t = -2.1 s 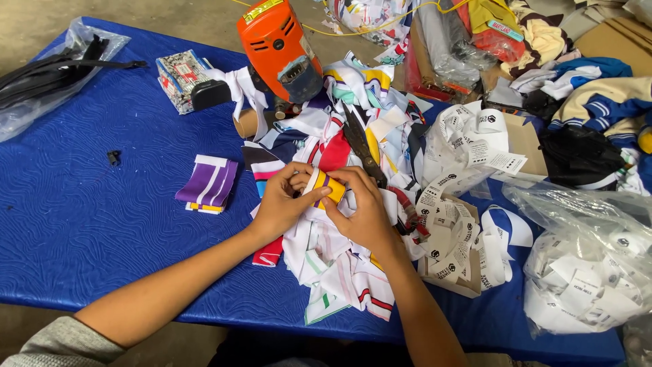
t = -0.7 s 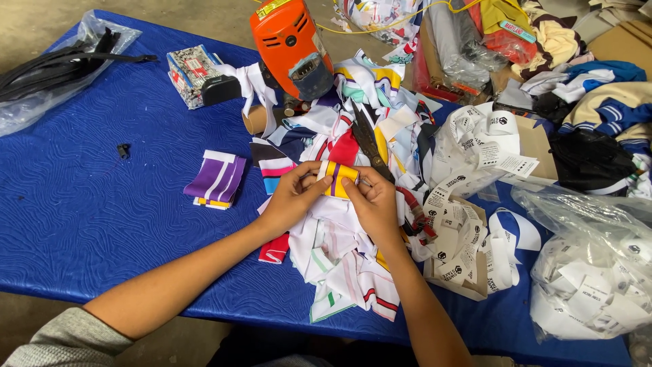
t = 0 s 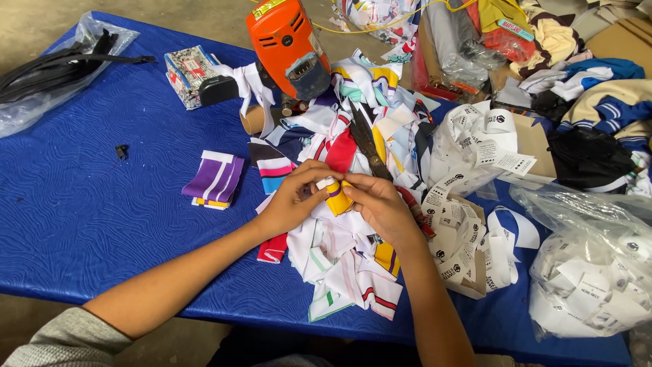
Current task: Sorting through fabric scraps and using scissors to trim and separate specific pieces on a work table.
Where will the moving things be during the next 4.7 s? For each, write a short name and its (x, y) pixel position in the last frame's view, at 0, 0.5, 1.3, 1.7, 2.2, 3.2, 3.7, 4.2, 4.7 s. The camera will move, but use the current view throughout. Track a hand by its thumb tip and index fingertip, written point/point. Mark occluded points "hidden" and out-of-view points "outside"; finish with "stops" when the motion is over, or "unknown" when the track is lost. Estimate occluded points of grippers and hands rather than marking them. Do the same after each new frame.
yellow fabric band with purple stripe: (337, 197) (343, 184) (212, 182) (211, 165) (219, 169) stops
red fabric strip with white end: (341, 152) (341, 152) (341, 152) (341, 152) (341, 152) (341, 157) (345, 191) (327, 203) (341, 212)
left hand: (329, 190)/(340, 174) (323, 187)/(333, 178) (312, 190)/(317, 171) (317, 210)/(321, 186) (342, 229)/(345, 198) (331, 191)/(334, 171) (335, 226)/(343, 222) (332, 183)/(339, 196) (346, 276)/(323, 282)
right hand: (344, 188)/(334, 176) (354, 172)/(353, 160) (213, 157)/(206, 148) (217, 143)/(213, 135) (342, 174)/(346, 172) (346, 210)/(349, 214) (354, 184)/(351, 197) (311, 238)/(321, 245) (335, 194)/(337, 201)

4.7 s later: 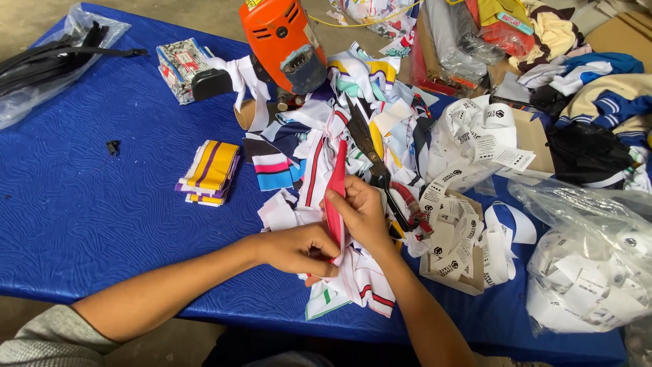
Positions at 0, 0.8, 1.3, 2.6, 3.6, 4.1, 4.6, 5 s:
red fabric strip with white end: (335, 209) (319, 230) (335, 230) (332, 236) (327, 226) stops
left hand: (340, 274)/(317, 280) (326, 198)/(327, 214) (322, 192)/(323, 231) (318, 179)/(340, 191) (317, 203)/(305, 207) (320, 215)/(306, 215) (330, 196)/(328, 180) (323, 186)/(325, 172)
right hand: (329, 191)/(331, 198) (354, 186)/(337, 214) (344, 182)/(336, 166) (333, 189)/(327, 181) (344, 183)/(350, 170) (346, 184)/(354, 166) (352, 180)/(341, 197) (327, 189)/(331, 193)

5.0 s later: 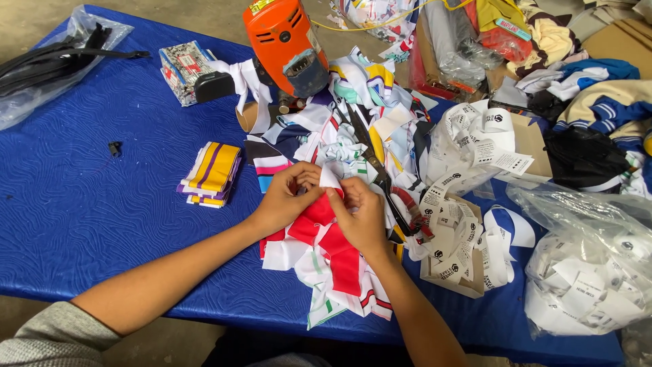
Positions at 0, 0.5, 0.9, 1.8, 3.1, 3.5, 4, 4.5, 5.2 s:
red fabric strip with white end: (328, 224) (326, 227) (321, 228) (345, 256) (312, 190) (311, 188) (316, 192) (311, 192) (306, 191)
large black tailor's scissors: (381, 175) (381, 175) (379, 176) (384, 179) (389, 182) (387, 177) (384, 186) (373, 197) (371, 198)
left hand: (324, 188)/(326, 173) (327, 195)/(333, 186) (322, 190)/(328, 171) (349, 242)/(370, 212) (294, 152)/(310, 141) (307, 165)/(295, 134) (313, 170)/(305, 154) (303, 172)/(291, 155) (297, 165)/(285, 147)
right hand: (328, 190)/(332, 194) (357, 175)/(352, 183) (377, 205)/(393, 201) (376, 222)/(395, 197) (391, 211)/(400, 204) (404, 193)/(391, 216) (422, 220)/(396, 218) (406, 227)/(396, 226) (401, 227)/(399, 236)

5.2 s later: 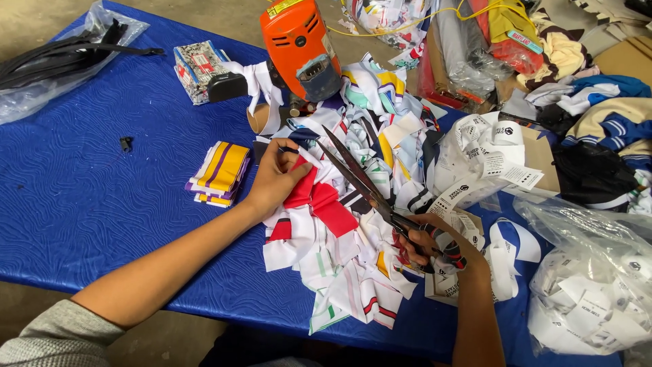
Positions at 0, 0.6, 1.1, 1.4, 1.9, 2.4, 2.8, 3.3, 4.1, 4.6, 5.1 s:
large black tailor's scissors: (380, 205) (382, 207) (378, 215) (376, 216) (370, 214) (369, 214) (369, 214) (368, 214) (363, 217) (377, 213) (384, 191)
left hand: (307, 168)/(296, 150) (301, 158)/(312, 145) (320, 171)/(318, 138) (318, 175)/(317, 139) (318, 178)/(319, 142) (319, 181)/(320, 143) (318, 181)/(319, 144) (318, 182)/(319, 145) (319, 184)/(321, 144) (303, 157)/(297, 131) (323, 180)/(323, 149)
right hand: (408, 235)/(405, 244) (411, 235)/(405, 240) (399, 247)/(407, 252) (401, 248)/(407, 250) (400, 249)/(402, 249) (400, 249)/(404, 251) (400, 251)/(400, 252) (400, 248)/(402, 250) (398, 251)/(410, 258) (410, 244)/(409, 252) (388, 216)/(395, 210)

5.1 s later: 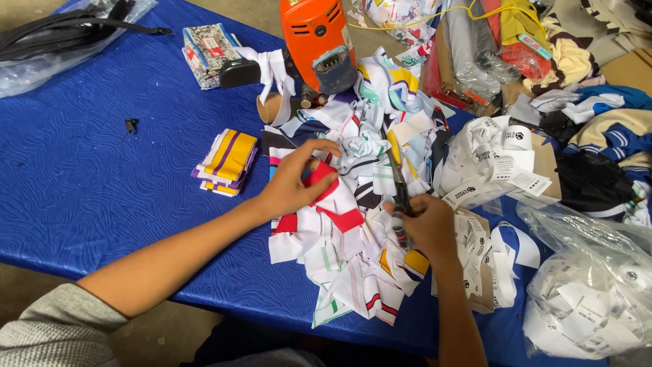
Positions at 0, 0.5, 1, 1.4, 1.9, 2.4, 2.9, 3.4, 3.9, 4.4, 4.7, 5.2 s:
red fabric strip with white end: (327, 193) (341, 206) (341, 205) (341, 213) (336, 207) (343, 201) (346, 208) (350, 221) (348, 222) (338, 208) (334, 206) (331, 201)
large black tailor's scissors: (400, 191) (407, 178) (407, 178) (407, 178) (407, 178) (407, 178) (407, 178) (425, 190) (433, 195) (416, 184) stops
small thread snips wrapped in white cloth: hidden hidden hidden hidden hidden hidden hidden hidden hidden (378, 230) (381, 230) (428, 204)
left hand: (336, 175)/(338, 144) (352, 210)/(365, 185) (353, 204)/(352, 178) (359, 196)/(364, 181) (349, 193)/(347, 182) (345, 186)/(351, 183) (351, 194)/(363, 184) (361, 220)/(372, 219) (359, 222)/(371, 219) (346, 185)/(352, 182) (344, 187)/(347, 164) (345, 184)/(332, 142)
right hand: (395, 215)/(403, 210) (369, 190)/(363, 209) (365, 198)/(374, 192) (361, 202)/(371, 194) (349, 209)/(360, 192) (401, 198)/(390, 188) (426, 234)/(428, 227) (419, 228)/(424, 218) (413, 232)/(425, 224) (376, 244)/(393, 229) (377, 244)/(392, 237) (392, 195)/(405, 191)

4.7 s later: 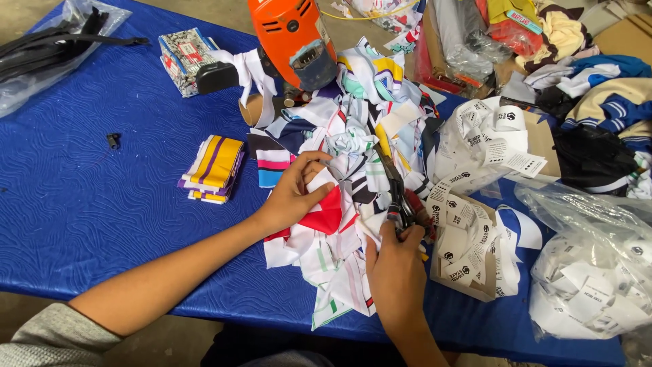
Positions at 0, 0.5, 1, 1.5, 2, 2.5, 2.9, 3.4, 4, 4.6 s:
small thread snips wrapped in white cloth: (375, 225) (417, 196) (376, 181) (373, 180) (372, 181) (373, 194) (375, 202) (369, 201) stops
left hand: (331, 186)/(332, 162) (332, 182)/(315, 141) (341, 200)/(328, 156) (337, 192)/(338, 182) (339, 199)/(348, 189) (326, 187)/(336, 167) (328, 194)/(339, 173) (331, 203)/(344, 182) stops
right hand: (372, 239)/(386, 231) (379, 190)/(393, 185) (348, 177)/(349, 182) (354, 173)/(353, 176) (350, 174)/(350, 180) (368, 187)/(359, 196) (368, 201)/(361, 198) (364, 203)/(355, 190) stops

